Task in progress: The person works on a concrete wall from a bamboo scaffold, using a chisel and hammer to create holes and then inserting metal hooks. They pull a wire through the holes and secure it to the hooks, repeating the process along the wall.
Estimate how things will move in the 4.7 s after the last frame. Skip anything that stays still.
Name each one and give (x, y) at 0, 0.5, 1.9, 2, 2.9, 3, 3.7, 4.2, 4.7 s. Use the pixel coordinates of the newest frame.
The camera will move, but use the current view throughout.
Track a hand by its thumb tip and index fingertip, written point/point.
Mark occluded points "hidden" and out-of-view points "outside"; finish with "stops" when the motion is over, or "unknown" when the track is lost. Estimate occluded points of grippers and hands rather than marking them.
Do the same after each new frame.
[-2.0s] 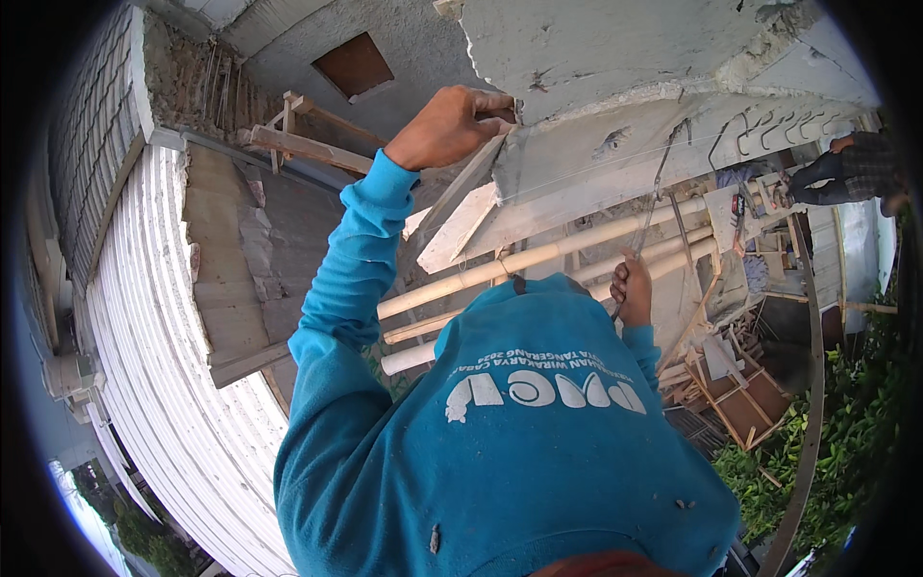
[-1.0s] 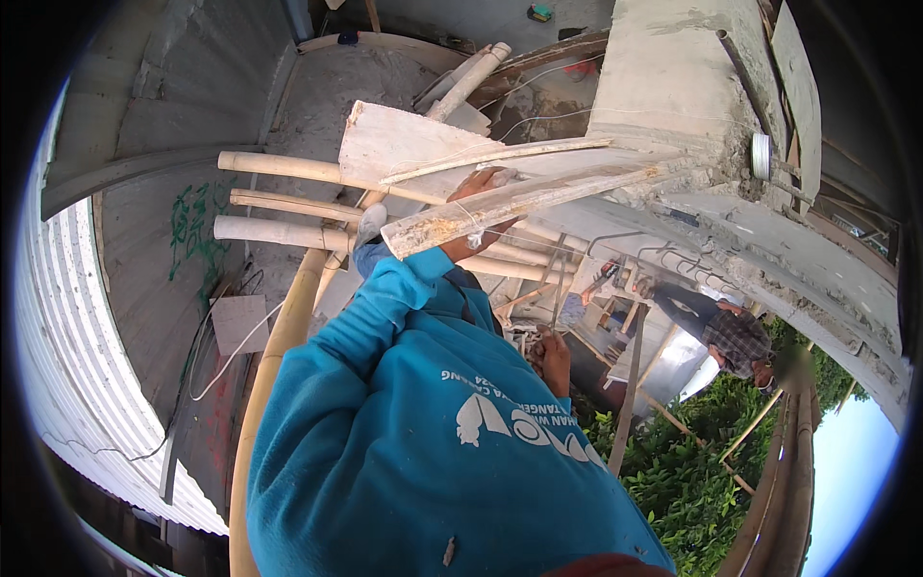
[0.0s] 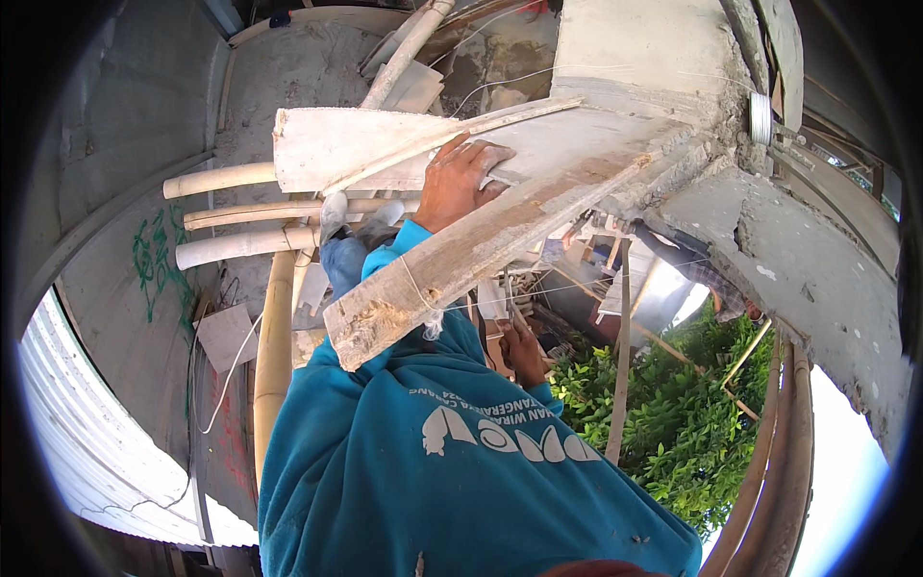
bent steel rebar hook: (511, 300) (498, 263) (505, 244) (514, 250) (522, 173) (523, 160) (525, 123) (558, 172) (539, 158)
left hand: (504, 187)/(509, 154) (519, 180)/(521, 143) (488, 152)/(477, 112) (489, 152)/(479, 113) (677, 237)/(658, 165) (670, 213)/(641, 152) (645, 192)/(629, 161) (648, 179)/(613, 159) (645, 177)/(602, 166)
right hand: (505, 326)/(499, 325) (494, 295)/(486, 296) (496, 276)/(484, 270) (506, 283)/(494, 275) (514, 223)/(503, 210) (512, 213)/(501, 198) (511, 162)/(509, 145) (509, 162)/(513, 161) (478, 158)/(481, 149)

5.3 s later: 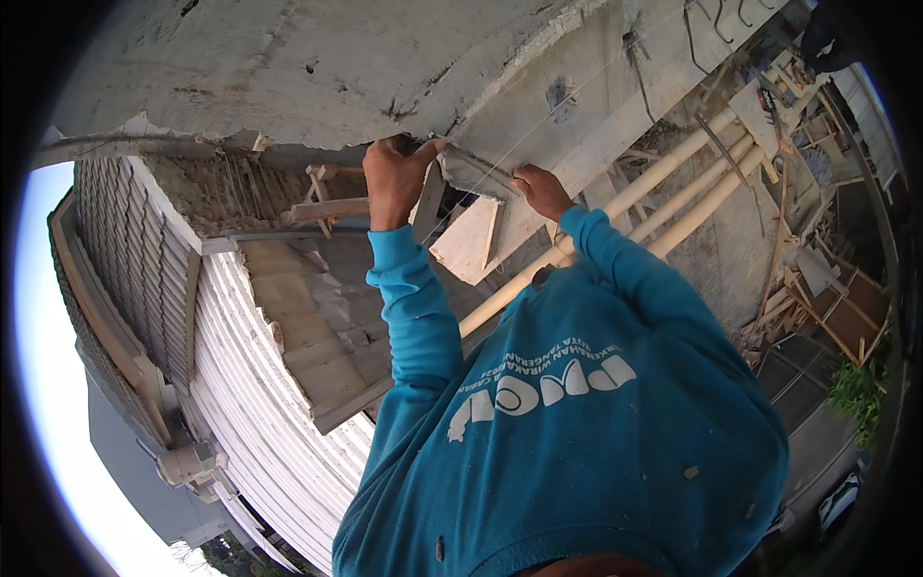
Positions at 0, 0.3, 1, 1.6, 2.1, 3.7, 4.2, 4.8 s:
bent steel rebar hook: (486, 166) (503, 162) (565, 167) (580, 166) (569, 159) (583, 167) (575, 155) (580, 154)
left hand: (440, 143)/(417, 155) (439, 148)/(419, 156) (435, 130)/(414, 146) (348, 101)/(314, 94) (336, 106)/(288, 113) (452, 164)/(421, 145) (429, 194)/(389, 191) (486, 193)/(470, 188)
right hand: (515, 183)/(516, 177) (531, 188)/(531, 184) (594, 200)/(592, 191) (609, 202)/(606, 207) (591, 176)/(587, 183) (605, 189)/(611, 220) (586, 169)/(589, 185) (589, 164)/(594, 178)

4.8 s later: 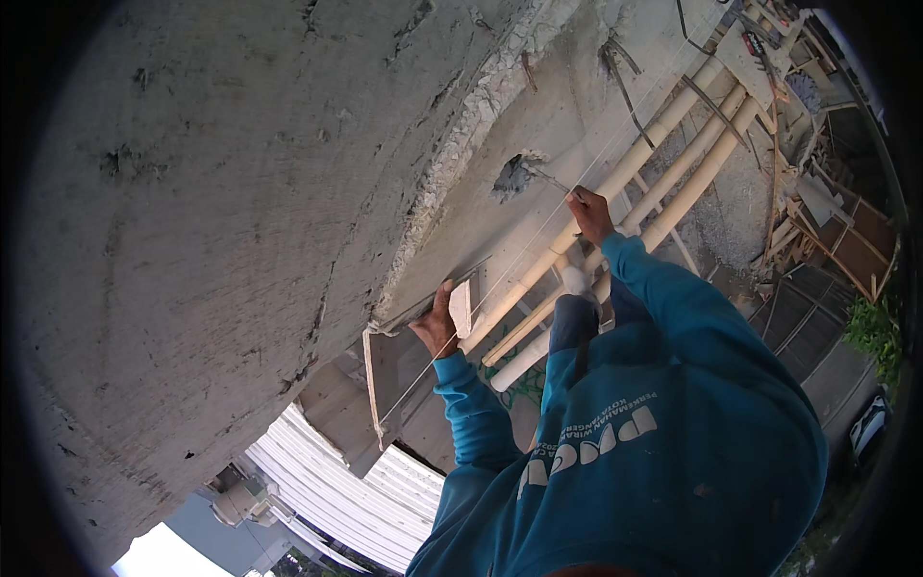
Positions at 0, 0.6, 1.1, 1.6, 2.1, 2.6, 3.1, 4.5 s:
bent steel rebar hook: (555, 183) (560, 211) (551, 189) (542, 205) (568, 221) (568, 235) (562, 211) (529, 190)
left hand: (449, 283)/(431, 276) (443, 284)/(433, 279) (439, 287)/(428, 276) (437, 292)/(432, 285) (445, 283)/(435, 274) (447, 280)/(438, 271) (439, 284)/(428, 272) (409, 301)/(390, 285)
right hand: (568, 198)/(576, 208) (584, 243)/(604, 265) (568, 206)/(579, 220) (561, 226)/(571, 245) (591, 251)/(614, 291) (594, 260)/(606, 310) (591, 230)/(589, 243) (552, 178)/(547, 202)

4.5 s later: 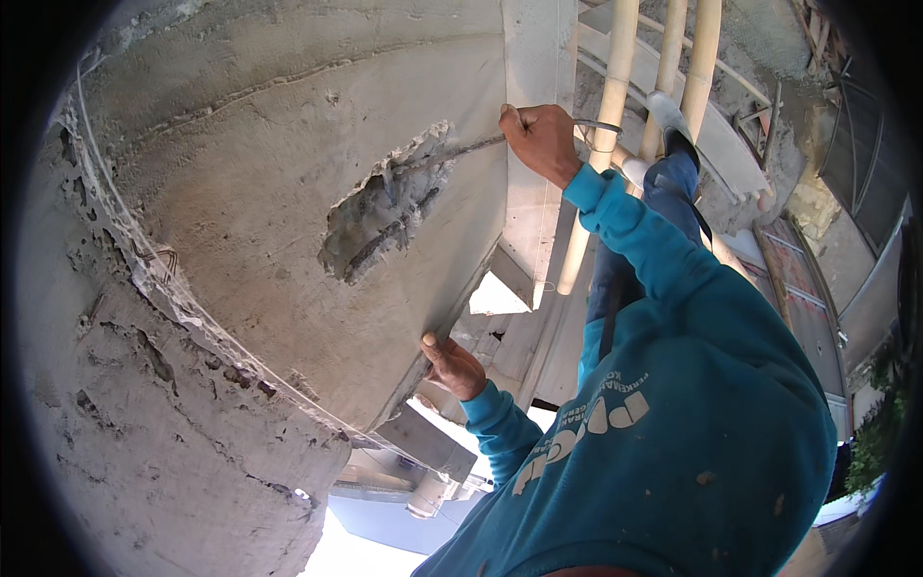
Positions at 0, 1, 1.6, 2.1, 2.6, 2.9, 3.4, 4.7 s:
bent steel rebar hook: (487, 143) (489, 143) (501, 145) (486, 142) (496, 128) (501, 127) (492, 158) (506, 171)
left hand: (424, 344)/(410, 324) (447, 321)/(438, 315) (448, 314)/(433, 307) (442, 326)/(429, 319) (439, 320)/(439, 315) (445, 326)/(446, 319) (442, 318)/(442, 311) (448, 312)/(441, 301)
right hand: (504, 111)/(522, 139) (496, 145)/(558, 155) (509, 153)/(554, 165) (490, 146)/(525, 145) (491, 133)/(536, 130) (492, 136)/(538, 132) (503, 163)/(571, 183) (528, 183)/(607, 218)

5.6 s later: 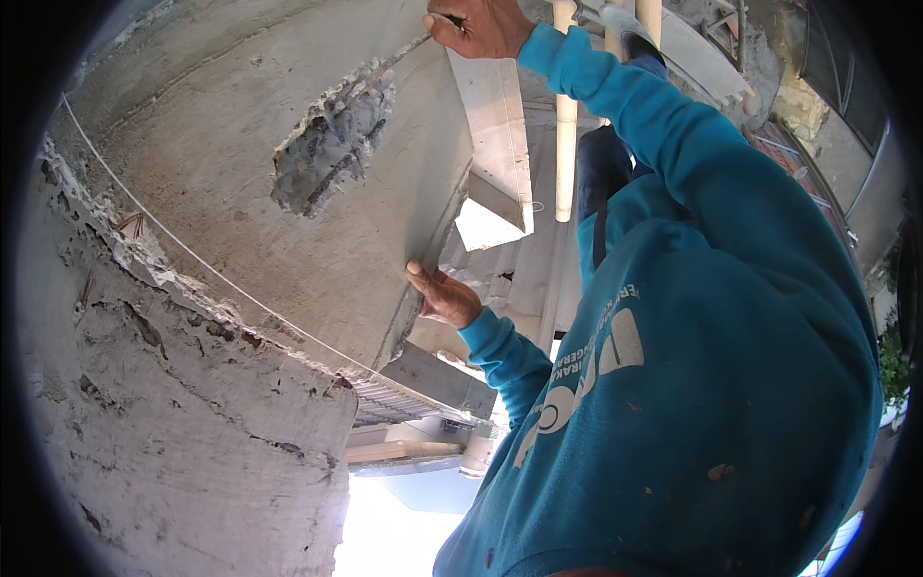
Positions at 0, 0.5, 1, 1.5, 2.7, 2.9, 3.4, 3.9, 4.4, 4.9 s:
bent steel rebar hook: (418, 42) (408, 53) (415, 70) (426, 83) (459, 61) (448, 63) (456, 55) (469, 71) (492, 66) (526, 56)
left hand: (412, 268)/(403, 256) (406, 275)/(392, 263) (412, 273)/(398, 261) (477, 252)/(477, 247) (426, 64)/(443, 70) (428, 72)/(443, 74) (411, 58)/(440, 56) (418, 61)/(456, 58) (442, 64)/(475, 64) (488, 61)/(502, 53)
right hand: (431, 26)/(454, 23) (424, 44)/(461, 38) (435, 76)/(431, 59) (443, 86)/(477, 85) (515, 28)/(533, 51) (511, 23)/(530, 48) (511, 17)/(525, 44) (531, 34)/(564, 64) (571, 40)/(607, 70) (596, 44)/(606, 72)

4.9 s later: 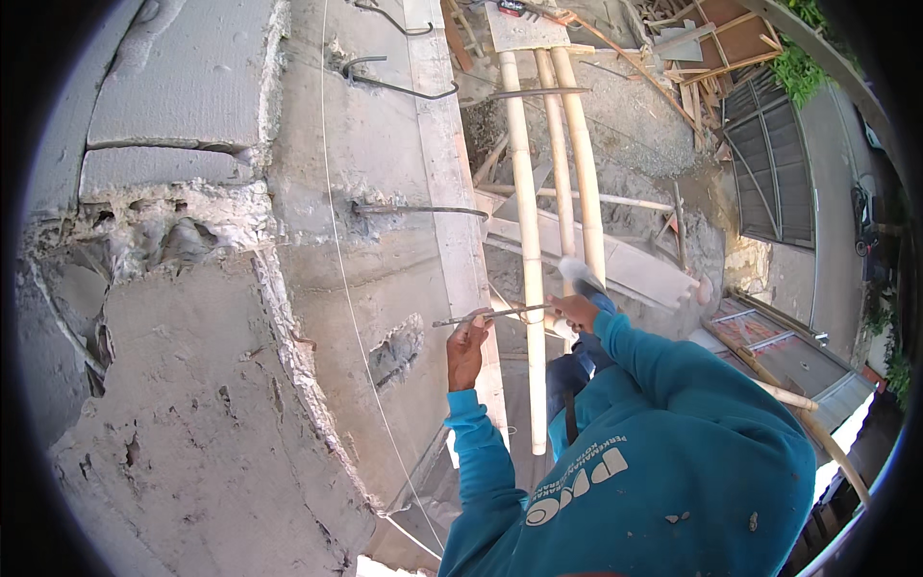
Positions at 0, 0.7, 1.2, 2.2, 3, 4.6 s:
bent steel rebar hook: (502, 313) (621, 258) (554, 172) (528, 201) (480, 11) outside
left hand: (479, 318)/(487, 311) (516, 323)/(507, 306) (579, 199)/(577, 192) (532, 222)/(533, 223) (477, 14)/(480, 22) outside
right hand: (548, 297)/(557, 317) (665, 276)/(655, 284) (606, 239)/(601, 235) outside outside outside

